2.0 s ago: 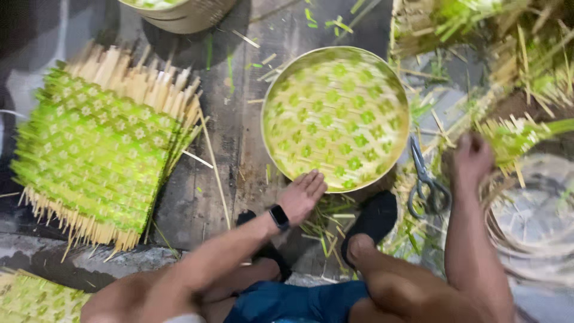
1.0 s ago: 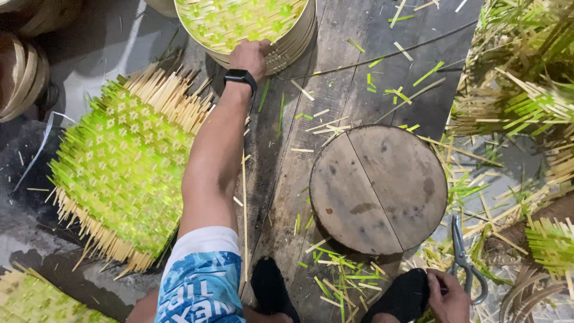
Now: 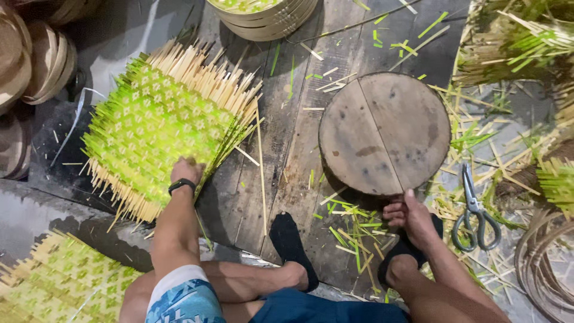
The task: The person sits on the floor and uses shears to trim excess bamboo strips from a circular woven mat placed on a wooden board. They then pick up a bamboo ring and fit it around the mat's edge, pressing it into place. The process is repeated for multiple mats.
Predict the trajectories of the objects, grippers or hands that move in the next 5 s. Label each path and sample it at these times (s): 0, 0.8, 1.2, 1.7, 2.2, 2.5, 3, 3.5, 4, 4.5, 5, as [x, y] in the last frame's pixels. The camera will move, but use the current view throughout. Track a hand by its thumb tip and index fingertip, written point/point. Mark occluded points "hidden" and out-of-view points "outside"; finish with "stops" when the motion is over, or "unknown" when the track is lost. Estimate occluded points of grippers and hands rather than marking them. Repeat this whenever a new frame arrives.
square green woven bamboo mat: [163, 133] [331, 75] [394, 133] [394, 122] [398, 114] [400, 127] [395, 124] [389, 125] [400, 128] stops
thin bamboo ring: hidden hidden hidden hidden hidden hidden hidden outside outside outside [549, 220]
left hand: [205, 166]/[192, 162] [312, 165]/[317, 155] [365, 201]/[363, 190] [348, 154]/[322, 129] [367, 191]/[389, 154] [367, 194]/[389, 155] [361, 191]/[381, 151] [359, 181]/[371, 147] [434, 155]/[430, 133] [475, 120]/[488, 113] [479, 153]/[489, 161]
right hand: [409, 192]/[391, 202] [475, 188]/[451, 180] [466, 188]/[470, 189] [428, 167]/[465, 152] [425, 162]/[461, 149] [545, 223]/[553, 235] [539, 272]/[547, 272] [555, 278]/[560, 276] outside outside [554, 211]/outside

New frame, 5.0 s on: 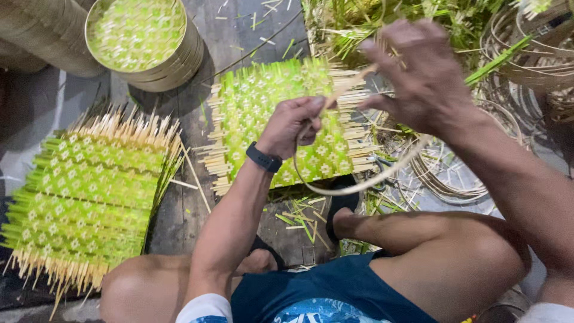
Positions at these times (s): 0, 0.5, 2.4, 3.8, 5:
thin bamboo ring: [368, 121] [371, 167] hidden [324, 108] [358, 151]
left hand: [317, 100]/[328, 104] [280, 82]/[348, 133] [279, 109]/[269, 94] [234, 67]/[250, 70] [276, 90]/[281, 116]
right hand: [363, 112]/[377, 57] [325, 132]/[354, 112] [500, 47]/[503, 44] [429, 110]/[404, 90] [298, 94]/[339, 95]

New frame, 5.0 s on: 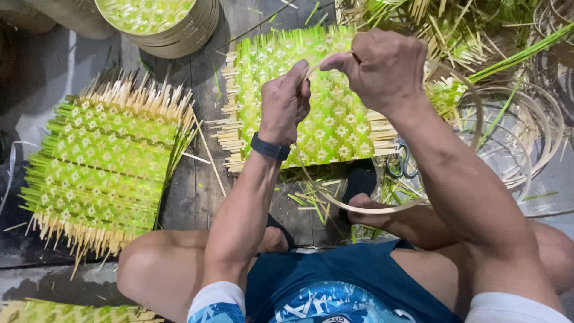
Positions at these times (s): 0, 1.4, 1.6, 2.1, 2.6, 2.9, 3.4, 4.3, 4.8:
thin bamboo ring: [386, 133] [380, 146] [377, 154] [350, 118] [389, 125] [383, 107] [367, 106] [297, 66] [315, 90]
left hand: [299, 62]/[302, 92] [279, 83]/[307, 125] [281, 83]/[299, 119] [262, 68]/[289, 90] [308, 51]/[306, 82] [287, 64]/[285, 98] [272, 75]/[279, 107] [200, 59]/[214, 71] [215, 76]/[221, 94]
right hand: [323, 67]/[368, 71] [308, 108]/[329, 97] [302, 119]/[317, 103] [332, 40]/[341, 19] [330, 60]/[385, 59] [344, 43]/[396, 45] [370, 9]/[400, 39] [396, 39]/[391, 41] [397, 31]/[399, 59]

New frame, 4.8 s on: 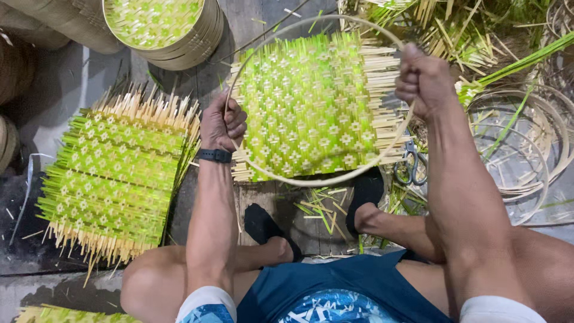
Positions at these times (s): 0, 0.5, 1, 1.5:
thin bamboo ring: [321, 100] [333, 144] [325, 120] [324, 92]
left hand: [224, 89]/[229, 106] [235, 97]/[237, 116] [240, 94]/[241, 111] [229, 91]/[234, 105]
right hand: [404, 39]/[407, 67] [363, 95]/[338, 78] [395, 57]/[407, 83] [413, 60]/[411, 83]

